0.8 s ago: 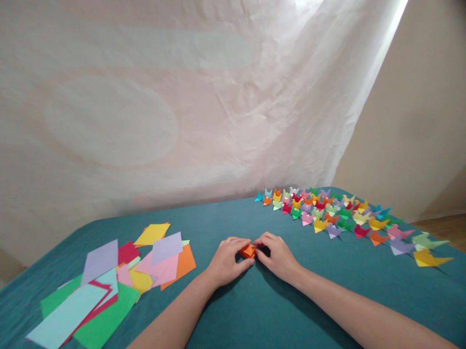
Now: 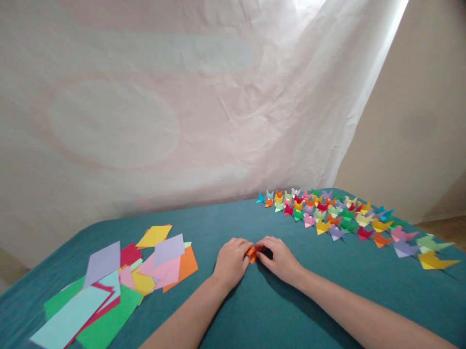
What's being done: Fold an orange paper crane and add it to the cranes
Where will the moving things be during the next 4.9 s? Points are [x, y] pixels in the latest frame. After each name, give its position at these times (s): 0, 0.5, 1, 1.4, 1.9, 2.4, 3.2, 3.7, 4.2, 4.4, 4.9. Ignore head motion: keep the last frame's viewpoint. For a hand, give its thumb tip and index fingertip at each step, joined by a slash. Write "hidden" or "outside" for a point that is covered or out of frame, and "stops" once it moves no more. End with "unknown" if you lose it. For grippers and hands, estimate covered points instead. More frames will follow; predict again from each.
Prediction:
left hand: [249, 254]/[256, 248] [245, 253]/[254, 244] [248, 253]/[254, 243] [251, 254]/[251, 243] [250, 255]/[251, 243] [248, 255]/[249, 237] [249, 248]/[251, 242] stops

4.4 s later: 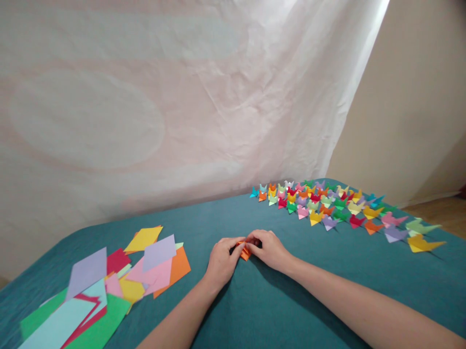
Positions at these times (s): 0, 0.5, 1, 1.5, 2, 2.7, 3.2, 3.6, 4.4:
left hand: [243, 246]/[248, 241] [242, 244]/[247, 239] [242, 244]/[248, 240] [242, 242]/[248, 241] [248, 253]/[250, 241] [246, 252]/[251, 243] [246, 252]/[251, 246] [247, 252]/[252, 247] [250, 261]/[253, 247]
right hand: [247, 245]/[247, 247] [248, 246]/[247, 247] [248, 246]/[247, 246] [248, 246]/[247, 246] [249, 245]/[248, 247] [251, 247]/[249, 247] [250, 246]/[251, 249] [253, 247]/[250, 248] [257, 247]/[251, 250]

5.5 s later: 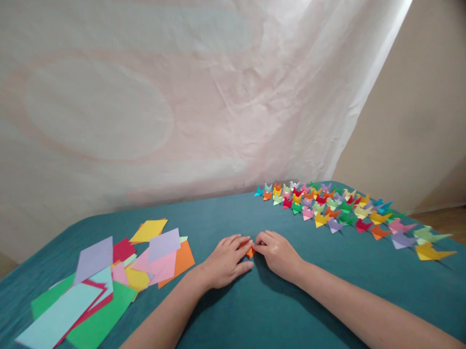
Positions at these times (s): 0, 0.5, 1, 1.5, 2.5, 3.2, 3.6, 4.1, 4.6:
right hand: [257, 249]/[255, 252] [260, 248]/[255, 252] [259, 249]/[254, 250] [258, 255]/[253, 254] [260, 247]/[253, 249] [257, 249]/[253, 250] [256, 253]/[253, 254] [257, 261]/[254, 264] [261, 245]/[252, 250]

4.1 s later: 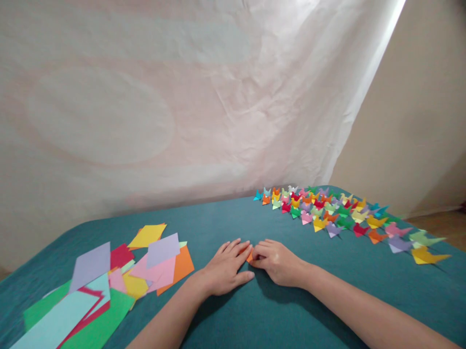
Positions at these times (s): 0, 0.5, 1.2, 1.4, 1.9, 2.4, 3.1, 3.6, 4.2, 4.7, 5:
right hand: [257, 265]/[254, 269] [261, 250]/[252, 254] [257, 254]/[250, 254] [257, 255]/[250, 256] [259, 254]/[249, 254] [252, 252]/[247, 250] [248, 247]/[242, 248] stops

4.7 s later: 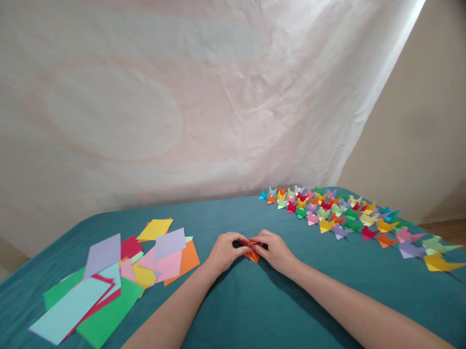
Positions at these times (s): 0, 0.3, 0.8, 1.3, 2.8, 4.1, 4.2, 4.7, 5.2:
right hand: [253, 244]/[247, 245] [253, 245]/[247, 245] [252, 245]/[247, 245] [250, 248]/[255, 247] [258, 248]/[253, 247] [255, 254]/[251, 248] [252, 254]/[251, 248] [252, 249]/[252, 252] [252, 251]/[252, 254]

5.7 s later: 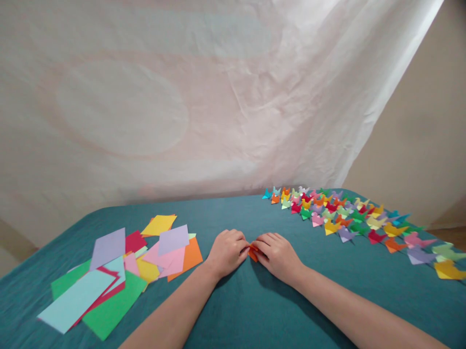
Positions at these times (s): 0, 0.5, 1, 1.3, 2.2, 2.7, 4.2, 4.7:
right hand: [255, 251]/[252, 248] [256, 252]/[253, 249] [256, 252]/[252, 249] [256, 252]/[251, 249] [254, 272]/[251, 250] [256, 269]/[250, 252] [261, 275]/[251, 256] [262, 280]/[251, 260]

